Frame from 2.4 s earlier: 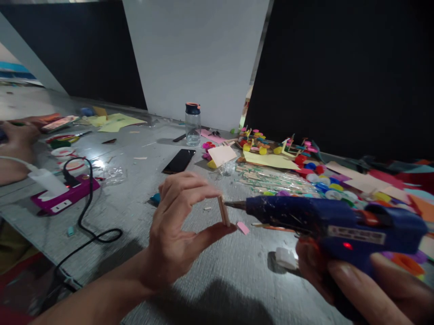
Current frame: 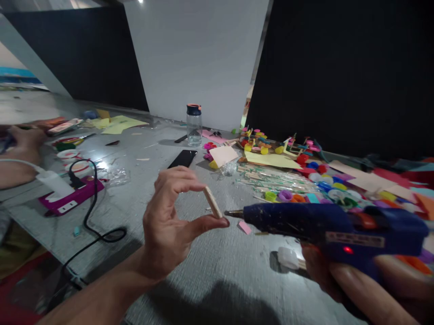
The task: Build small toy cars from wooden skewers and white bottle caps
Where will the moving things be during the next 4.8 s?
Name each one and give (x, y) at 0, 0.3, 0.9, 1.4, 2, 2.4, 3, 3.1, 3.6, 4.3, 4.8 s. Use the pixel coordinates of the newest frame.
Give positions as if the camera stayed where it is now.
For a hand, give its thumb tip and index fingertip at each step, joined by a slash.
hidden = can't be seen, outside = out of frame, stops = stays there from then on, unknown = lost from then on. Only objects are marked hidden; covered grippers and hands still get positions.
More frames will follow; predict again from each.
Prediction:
small panel of glued skewer pieces: (213, 203) (203, 199) (220, 201) (287, 251) (356, 285) (358, 288) (358, 290) (358, 290) (356, 292) (351, 295) (357, 297)
short wooden skewer piece: hidden hidden outside outside (364, 287) (359, 289) (356, 290) (356, 289) (352, 292) (350, 297) (354, 299)
left hand: (229, 218)/(206, 190) (222, 215)/(197, 183) (229, 215)/(218, 187) (296, 272)/(299, 235) (355, 295)/(358, 268) (360, 300)/(356, 272) (359, 303)/(360, 276) (361, 302)/(360, 276) (352, 301)/(369, 276) (340, 292)/(367, 283) (344, 296)/(369, 284)

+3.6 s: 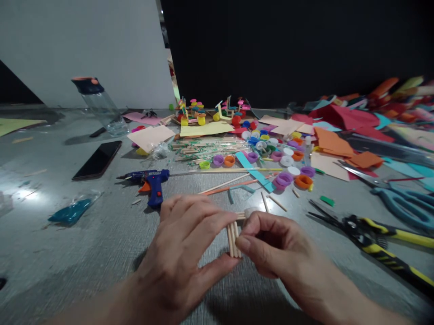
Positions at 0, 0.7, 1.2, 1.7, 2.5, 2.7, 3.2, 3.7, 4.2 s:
small panel of glued skewer pieces: (233, 239) (231, 243) (232, 243) (229, 234) (234, 244) (233, 243) (237, 238) (237, 236) (243, 241)
left hand: (234, 247)/(239, 221) (228, 243)/(240, 227) (231, 244)/(241, 228) (227, 237)/(232, 221) (226, 238)/(226, 238) (222, 230)/(224, 241) (220, 236)/(224, 230) (225, 234)/(220, 244) (206, 228)/(206, 239)
right hand: (233, 244)/(251, 252) (235, 234)/(250, 252) (233, 241)/(245, 258) (235, 246)/(239, 251) (237, 246)/(246, 261) (237, 248)/(240, 254) (243, 243)/(248, 252) (243, 242)/(253, 253) (250, 240)/(263, 255)

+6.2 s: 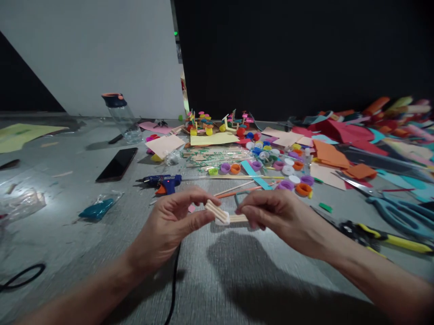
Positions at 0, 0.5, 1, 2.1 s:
blue hot glue gun: (166, 183) (166, 183) hidden (313, 154)
small panel of glued skewer pieces: (217, 211) (157, 163) (138, 170) (197, 200)
left hand: (217, 209)/(219, 203) (159, 168)/(155, 153) (141, 176)/(133, 158) (198, 191)/(198, 194)
right hand: (241, 208)/(247, 226) (172, 194)/(188, 200) unknown

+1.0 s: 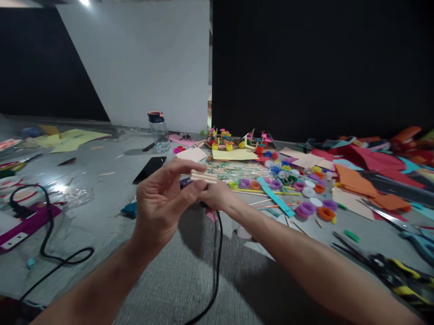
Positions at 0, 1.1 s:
small panel of glued skewer pieces: (203, 177) (228, 207)
left hand: (204, 182)/(203, 168) (230, 200)/(228, 202)

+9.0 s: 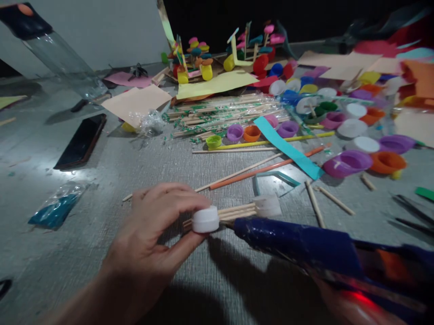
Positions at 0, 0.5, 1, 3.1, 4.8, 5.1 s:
small panel of glued skewer pieces: (189, 224) (189, 224) (177, 230) (194, 244) stops
skewer chassis with white bottle cap wheels: (235, 213) (225, 221) (227, 214) (229, 263) stops
left hand: (205, 221)/(211, 211) (207, 221)/(214, 214) (197, 222)/(202, 213) (205, 246)/(204, 250) (204, 244)/(203, 251) (201, 242)/(199, 245)

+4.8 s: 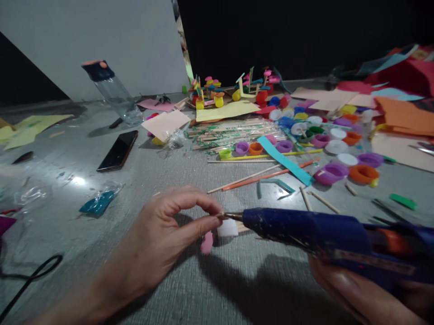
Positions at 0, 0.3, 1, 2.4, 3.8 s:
small panel of glued skewer pieces: (219, 217) (217, 216) (181, 179) (234, 220) (247, 232)
left hand: (225, 215)/(223, 222) (223, 214)/(220, 219) (183, 184)/(181, 182) (240, 230)/(231, 218) (238, 245)/(240, 235)

